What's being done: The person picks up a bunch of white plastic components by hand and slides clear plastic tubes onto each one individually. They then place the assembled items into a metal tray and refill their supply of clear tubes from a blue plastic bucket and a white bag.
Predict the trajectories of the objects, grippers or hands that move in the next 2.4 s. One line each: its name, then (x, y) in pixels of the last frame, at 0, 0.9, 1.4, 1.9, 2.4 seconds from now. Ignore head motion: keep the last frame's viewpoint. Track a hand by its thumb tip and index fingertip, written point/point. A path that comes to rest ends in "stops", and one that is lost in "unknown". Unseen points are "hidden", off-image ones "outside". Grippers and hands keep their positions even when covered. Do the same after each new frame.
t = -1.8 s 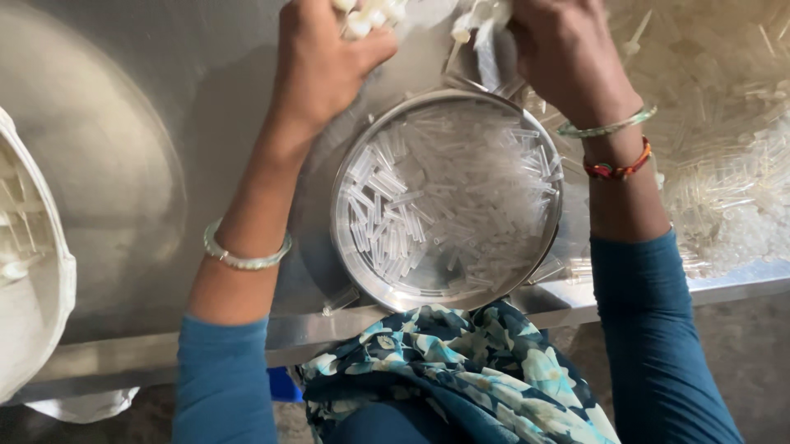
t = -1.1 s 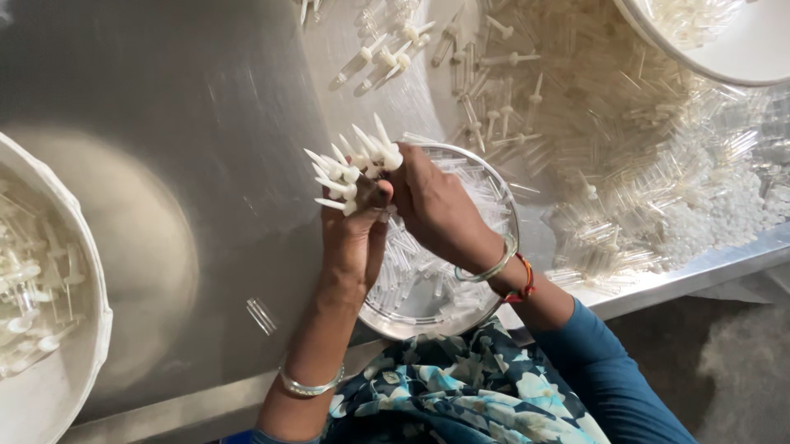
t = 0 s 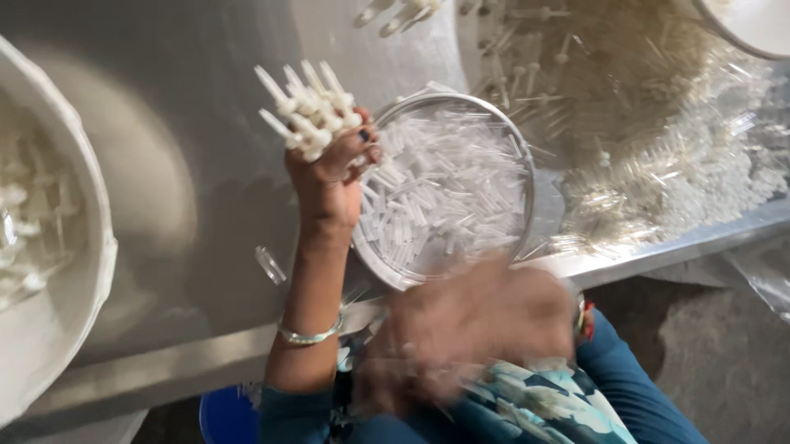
bunch of white pointed plastic components: (314, 111) (357, 123) (412, 145) (163, 125) (223, 100)
white pointed component with clear barrel: hidden hidden (262, 82) (263, 99) (250, 89)
white pointed component with clear barrel: hidden hidden (310, 72) (287, 78) (267, 83)
left hand: (361, 136)/(344, 105) (378, 143)/(399, 126) (432, 173)/(422, 134) (199, 125)/(133, 114) (256, 110)/(222, 89)
right hand: (423, 243)/(452, 159) (388, 193)/(401, 133) (476, 124)/(444, 75) (285, 112)/(290, 76) (286, 111)/(275, 86)

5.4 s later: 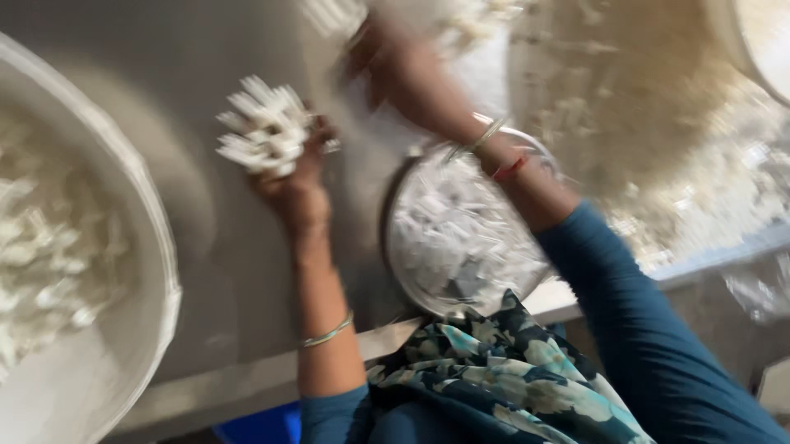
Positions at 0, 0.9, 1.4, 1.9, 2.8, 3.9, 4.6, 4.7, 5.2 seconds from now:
bunch of white pointed plastic components: (265, 127) (335, 151) (329, 139) (316, 139) (455, 178) (526, 230) (533, 281) (533, 286) (530, 287)
left hand: (313, 133)/(275, 104) (364, 159)/(342, 123) (368, 155)/(323, 107) (356, 152)/(308, 107) (484, 208)/(456, 160) (570, 268)/(530, 201) (561, 313)/(523, 250) stops
right hand: (366, 76)/(359, 53) (385, 184)/(388, 116) unknown

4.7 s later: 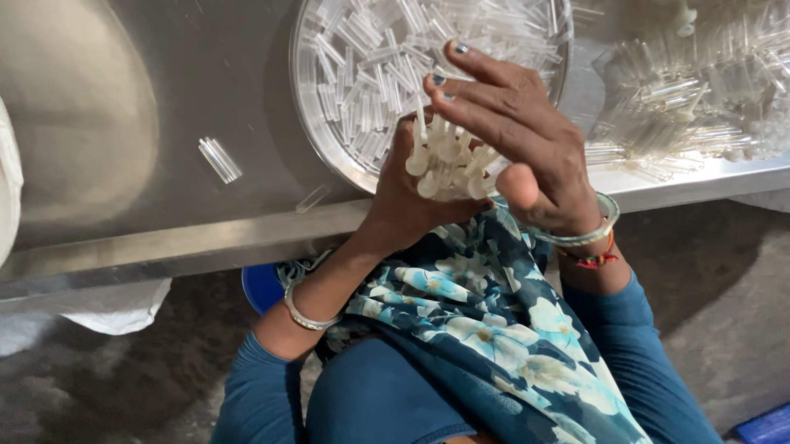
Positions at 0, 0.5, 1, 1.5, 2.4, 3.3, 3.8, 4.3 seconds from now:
bunch of white pointed plastic components: (451, 160) (444, 161) (411, 112) (422, 124) (452, 109) (412, 124) (252, 68) (256, 101)
left hand: (486, 206)/(446, 112) (477, 205)/(443, 115) (442, 166)/(410, 78) (457, 183)/(420, 93) (464, 166)/(473, 137) (430, 182)/(399, 82) (330, 122)/(236, 21) (323, 141)/(279, 53)
right hand: (513, 196)/(445, 106) (487, 167)/(432, 111) (439, 200)/(478, 99) (457, 185)/(496, 87) (517, 100)/(518, 71) (493, 103)/(490, 28) (549, 292)/(523, 252) (757, 434)/(676, 383)

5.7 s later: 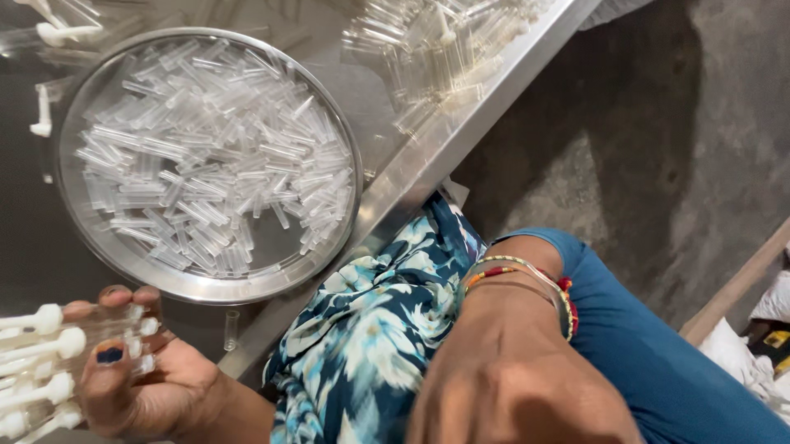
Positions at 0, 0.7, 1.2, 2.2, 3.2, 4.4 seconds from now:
bunch of white pointed plastic components: (43, 368) (56, 352) (94, 309) (205, 244) (292, 321) (310, 315)
left hand: (116, 348)/(75, 313) (130, 341)/(88, 293) (182, 303)/(70, 262) (275, 273)/(281, 251) (334, 334)/(276, 290) (348, 333)/(290, 289)
right hand: (609, 412)/(585, 398) (614, 325)/(587, 312) (526, 156)/(535, 155) (285, 265)/(252, 228) (302, 194)/(270, 155) (291, 216)/(275, 215)

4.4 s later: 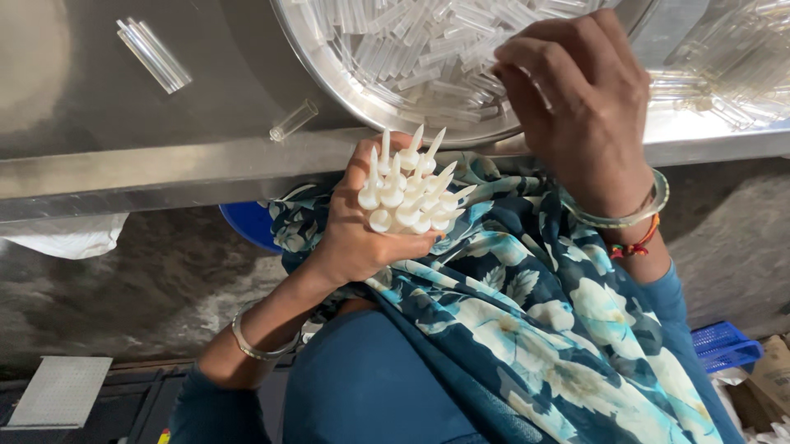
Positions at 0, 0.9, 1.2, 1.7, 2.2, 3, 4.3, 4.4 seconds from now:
bunch of white pointed plastic components: (410, 191) (410, 190) (412, 191) (415, 193) (428, 212) (426, 202) (439, 212) (440, 214)
clear plastic tube: hidden hidden hidden (511, 77) (464, 169) (458, 161) (467, 173) (468, 177)
clear plastic tube: hidden hidden hidden hidden hidden hidden (470, 110) (465, 148)
left hand: (435, 241)/(411, 147) (434, 239)/(411, 145) (436, 243)/(416, 150) (436, 244)/(422, 151) (440, 257)/(439, 168) (438, 250)/(435, 162) (443, 258)/(440, 170) (445, 258)/(442, 171)
right hand: (508, 75)/(509, 59) (507, 76)/(499, 58) (521, 72)/(515, 52) (522, 88)/(518, 57) (503, 156)/(506, 144) (516, 80)/(518, 56) (504, 98)/(492, 84) (499, 135)/(484, 118)

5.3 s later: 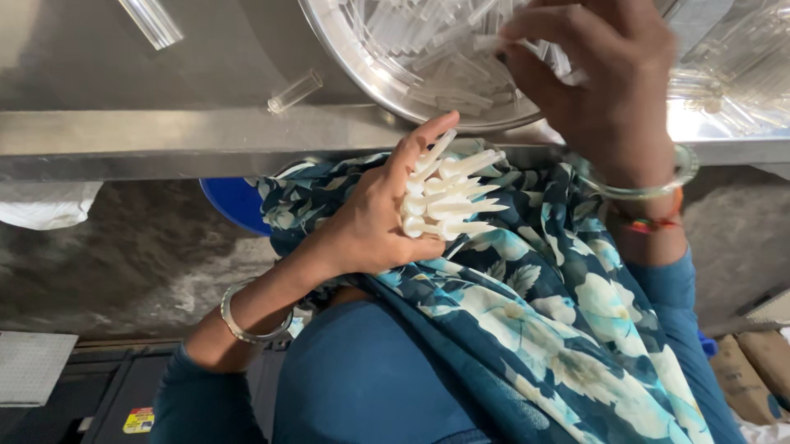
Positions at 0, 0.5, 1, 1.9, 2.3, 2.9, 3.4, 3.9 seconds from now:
bunch of white pointed plastic components: (447, 194) (457, 207) (445, 196) (450, 211) (423, 194) (429, 188) stops
clear plastic tube: (476, 160) (478, 161) (479, 161) (455, 156) (445, 153) (456, 151) (451, 143) (451, 142)
clear plastic tube: (441, 144) (463, 162) (444, 145) (459, 166) (409, 141) (419, 135) (413, 132) (411, 134)
clear plastic tube: (489, 43) (479, 178) hidden hidden hidden hidden hidden hidden
left hand: (444, 244)/(450, 114) (451, 246)/(446, 106) (448, 243)/(430, 101) (448, 246)/(440, 108) (430, 248)/(411, 96) stops
right hand: (513, 56)/(519, 41) (504, 185)/(536, 175) (492, 71)/(490, 60) (489, 216)/(478, 185) (475, 57)/(467, 42) (517, 208)/(524, 181) (506, 149)/(511, 140) (530, 200)/(505, 184)

